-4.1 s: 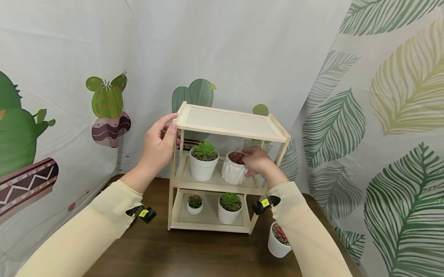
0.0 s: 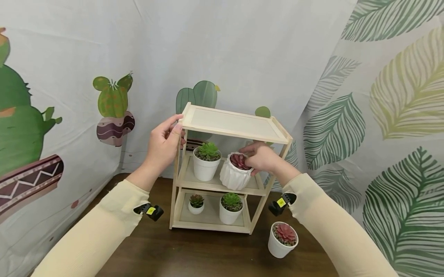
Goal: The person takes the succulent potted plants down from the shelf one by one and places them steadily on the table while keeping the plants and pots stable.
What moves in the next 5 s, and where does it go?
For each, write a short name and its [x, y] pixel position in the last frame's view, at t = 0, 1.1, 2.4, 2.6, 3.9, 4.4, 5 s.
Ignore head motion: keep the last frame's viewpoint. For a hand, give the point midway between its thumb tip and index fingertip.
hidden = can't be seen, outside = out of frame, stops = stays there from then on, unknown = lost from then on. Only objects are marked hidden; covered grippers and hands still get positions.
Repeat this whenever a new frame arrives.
red succulent in ribbed white pot: [236, 172] [237, 172] [238, 173] [239, 172] [242, 174] [246, 178] [257, 185]
right hand: [237, 157] [238, 158] [239, 159] [238, 160] [242, 160] [245, 163] [255, 169]

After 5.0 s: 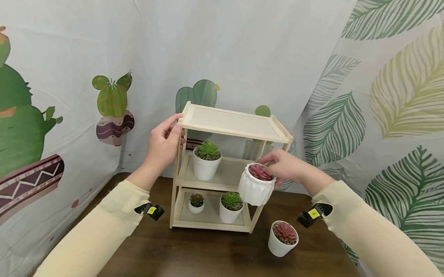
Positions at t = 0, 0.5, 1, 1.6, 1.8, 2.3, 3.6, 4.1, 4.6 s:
red succulent in ribbed white pot: [257, 184] [268, 188] [279, 192] [292, 195] [299, 195] [312, 202] [314, 227] [314, 229] [315, 231]
right hand: [255, 168] [265, 171] [275, 176] [290, 180] [298, 181] [313, 190] [313, 214] [314, 216] [314, 219]

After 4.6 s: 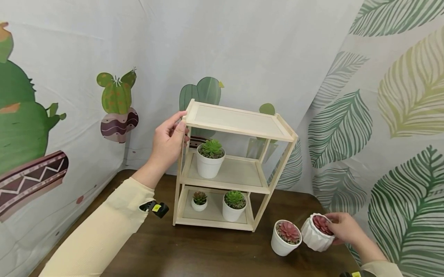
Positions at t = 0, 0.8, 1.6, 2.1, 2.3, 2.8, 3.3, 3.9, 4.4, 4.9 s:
red succulent in ribbed white pot: [318, 232] [313, 236] [310, 240] [308, 241] [308, 242] [308, 241] [307, 241] [307, 239] [307, 241] [309, 243]
right hand: [318, 219] [313, 224] [310, 227] [309, 228] [309, 229] [310, 229] [313, 229] stops

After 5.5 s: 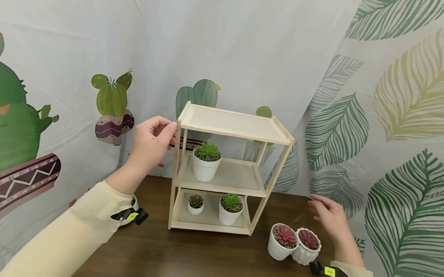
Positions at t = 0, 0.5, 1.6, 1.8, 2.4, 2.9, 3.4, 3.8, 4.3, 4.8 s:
left hand: [173, 127] [194, 140] [197, 145] stops
right hand: [306, 195] [292, 164] [278, 152] [279, 150] [280, 148] [280, 148] [280, 149] [279, 153] stops

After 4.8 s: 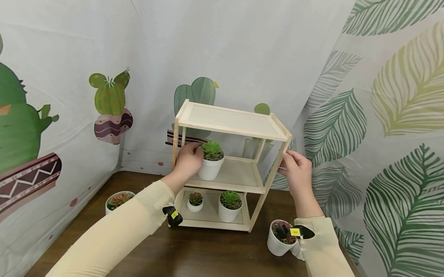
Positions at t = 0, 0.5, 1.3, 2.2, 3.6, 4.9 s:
light green succulent in large tapered white pot: [211, 162] [212, 163] [214, 161] [205, 170] [156, 175] [146, 197]
left hand: [197, 144] [199, 144] [201, 141] [194, 149] [143, 153] [131, 180]

